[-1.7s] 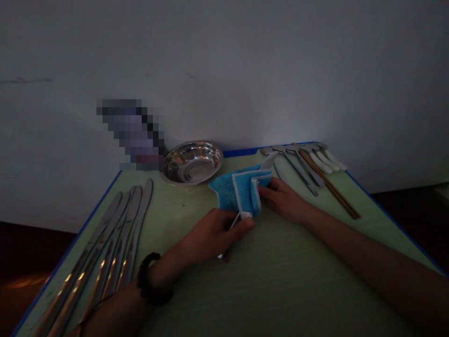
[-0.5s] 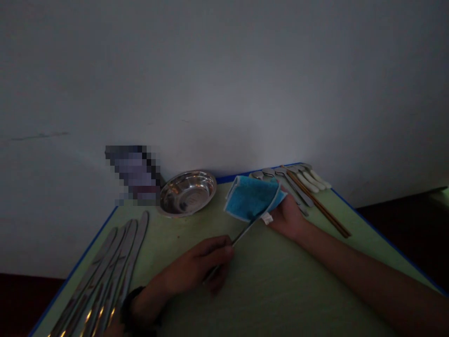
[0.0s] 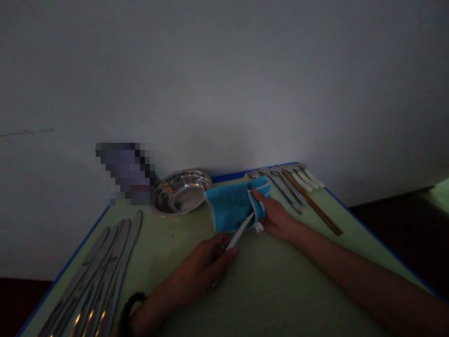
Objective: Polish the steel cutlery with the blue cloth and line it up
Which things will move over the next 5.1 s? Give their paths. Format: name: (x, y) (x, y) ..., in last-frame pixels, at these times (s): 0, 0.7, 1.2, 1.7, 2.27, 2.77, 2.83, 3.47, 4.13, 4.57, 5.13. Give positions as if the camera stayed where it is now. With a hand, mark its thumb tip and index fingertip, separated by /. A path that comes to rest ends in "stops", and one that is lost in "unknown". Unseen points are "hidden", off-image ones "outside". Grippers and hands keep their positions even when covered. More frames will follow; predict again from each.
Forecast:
blue cloth: (237, 205) (239, 200) (236, 212) (243, 199) (243, 210) (239, 203) (241, 201) (246, 195) (235, 202) (238, 209) (242, 220)
steel table knife: (242, 228) (236, 224) (233, 218) (232, 218) (236, 217) (237, 232) (237, 232) (239, 231) (234, 215) stops
left hand: (238, 250)/(233, 260) (235, 247)/(230, 256) (229, 245)/(219, 260) (232, 242)/(223, 256) (235, 246)/(231, 257) (234, 255)/(225, 277) (233, 260)/(222, 280) (235, 254)/(237, 236) (223, 228)/(226, 237) (224, 232)/(222, 247) (226, 230)/(222, 246)
right hand: (251, 191)/(244, 193) (273, 179)/(253, 185) (255, 196)/(246, 192) (269, 182)/(248, 182) (252, 199)/(246, 197) (252, 194)/(249, 200) (254, 193)/(250, 198) (258, 188)/(254, 188) (250, 198)/(242, 192) unknown

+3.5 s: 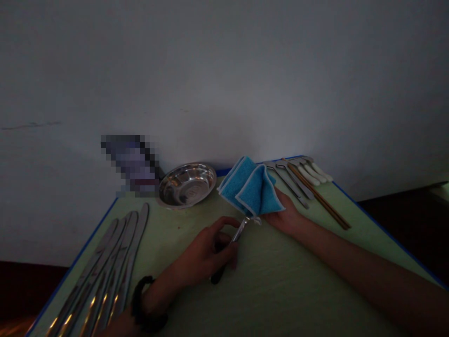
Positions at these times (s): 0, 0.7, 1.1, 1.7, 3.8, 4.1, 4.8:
blue cloth: (250, 188) (240, 195) (243, 202) (247, 212) (247, 195) (255, 188) (251, 193)
steel table knife: (244, 223) (239, 208) (240, 208) (237, 207) (236, 214) (244, 216) (244, 222)
left hand: (240, 245)/(242, 228) (228, 221)/(231, 229) (229, 224)/(227, 238) (231, 222)/(227, 238) (232, 230)/(232, 240) (238, 239)/(234, 254) (237, 249)/(234, 263)
right hand: (263, 181)/(259, 181) (255, 190)/(247, 185) unknown

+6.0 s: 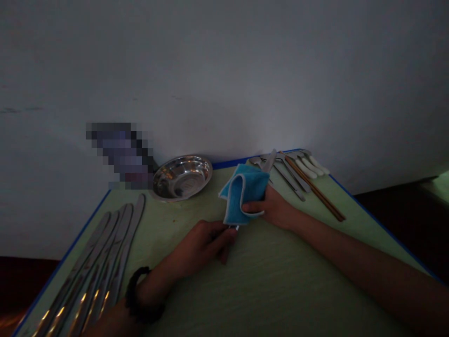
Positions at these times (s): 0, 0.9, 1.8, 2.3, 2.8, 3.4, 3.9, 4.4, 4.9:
blue cloth: (243, 193) (256, 183) (256, 195) (245, 218) (241, 214) (242, 227) (246, 226) (245, 224) (249, 225)
steel table knife: (248, 204) (244, 213) (235, 186) (222, 177) (216, 178) (210, 180) (212, 179) (218, 182) (216, 181)
left hand: (236, 232)/(226, 258) (235, 247)/(217, 265) (216, 209)/(215, 235) (203, 205)/(205, 229) (199, 204)/(204, 226) (196, 203)/(202, 226) (197, 204)/(202, 226) stops
right hand: (244, 207)/(242, 183) (256, 181)/(256, 187) (280, 163)/(246, 173) (250, 209)/(241, 195) (261, 256)/(242, 229) (272, 281)/(238, 210) (255, 244)/(250, 222) (241, 242)/(250, 221) (253, 226)/(260, 224)

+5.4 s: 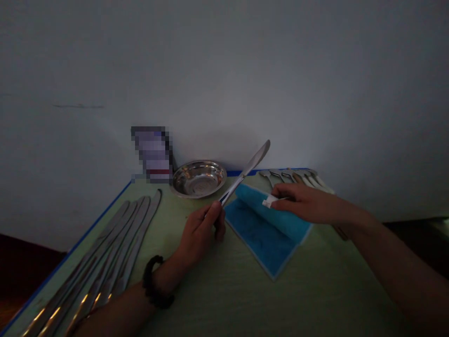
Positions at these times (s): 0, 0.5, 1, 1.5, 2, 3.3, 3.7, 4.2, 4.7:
blue cloth: (268, 227) (261, 225) (253, 221) (261, 227) (255, 189) (256, 191) (255, 192) (247, 202) (258, 192)
steel table knife: (237, 182) (234, 178) (235, 180) (242, 182) (243, 185) (250, 213) (248, 212) stops
left hand: (219, 202)/(222, 226) (217, 201)/(221, 223) (218, 202)/(221, 226) (222, 203)/(222, 228) (229, 208)/(225, 233) (248, 228)/(250, 232) (248, 224)/(249, 234) (243, 226)/(250, 222) unknown
right hand: (272, 203)/(274, 207) (269, 215)/(269, 213) (260, 247)/(261, 237) (265, 223)/(271, 210) (277, 172)/(269, 175) (270, 183)/(263, 183) (279, 182)/(262, 183) (269, 190)/(259, 202) (282, 182)/(268, 189)

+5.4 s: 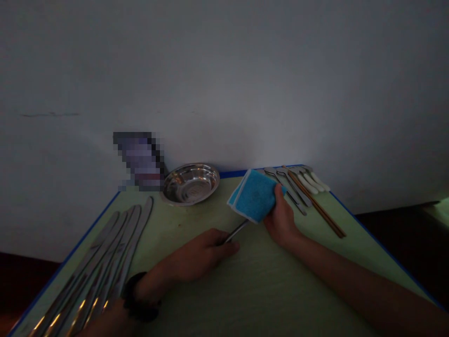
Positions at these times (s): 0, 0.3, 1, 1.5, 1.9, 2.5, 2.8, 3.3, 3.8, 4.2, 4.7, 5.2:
blue cloth: (253, 196) (247, 201) (259, 192) (257, 194) (254, 204) (270, 272) (305, 241) (304, 255) (259, 203) (262, 193) (279, 176) (325, 143)
steel table knife: (243, 225) (240, 222) (248, 229) (250, 234) (265, 213) (245, 238) (234, 216) (246, 226) (270, 205) (259, 228) (263, 215) (267, 215)
left hand: (241, 243)/(239, 262) (240, 240)/(242, 249) (243, 261)/(240, 267) (244, 275)/(232, 293) (230, 227)/(220, 260) (227, 220)/(225, 239) (201, 205)/(197, 232) (220, 216)/(217, 247) (222, 217)/(232, 234) (255, 261)/(251, 275) (249, 243)/(245, 265) (247, 240)/(243, 261)
right hand: (277, 184)/(266, 191) (260, 192)/(254, 199) (277, 182)/(268, 184) (273, 182)/(263, 185) (265, 186)/(258, 196) (239, 249)/(255, 262) (276, 222)/(286, 236) (271, 239)/(284, 244) (261, 177)/(254, 189) (275, 175)/(265, 181) (293, 161)/(283, 170) (336, 138)/(323, 145)

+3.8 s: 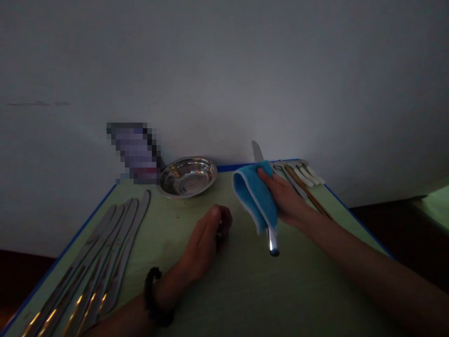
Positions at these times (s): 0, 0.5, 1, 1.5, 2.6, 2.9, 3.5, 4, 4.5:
blue cloth: (255, 195) (258, 185) (275, 169) (321, 137) (263, 261) (258, 258) (246, 266) stops
steel table knife: (266, 197) (256, 218) (259, 206) (264, 206) (264, 169) (256, 191) (255, 196) (259, 191) (261, 190)
left hand: (219, 208)/(230, 225) (252, 250)/(247, 263) (246, 234)/(242, 253) (244, 231)/(240, 250) (235, 238)/(240, 217) (229, 247)/(248, 240) (225, 240)/(244, 243) stops
right hand: (258, 170)/(251, 182) (271, 167)/(261, 174) (289, 154)/(280, 163) (331, 131)/(318, 139) (258, 176)/(261, 183) (252, 191)/(257, 198) (256, 207)/(248, 198) (259, 202)/(252, 192) (265, 202)/(254, 190)

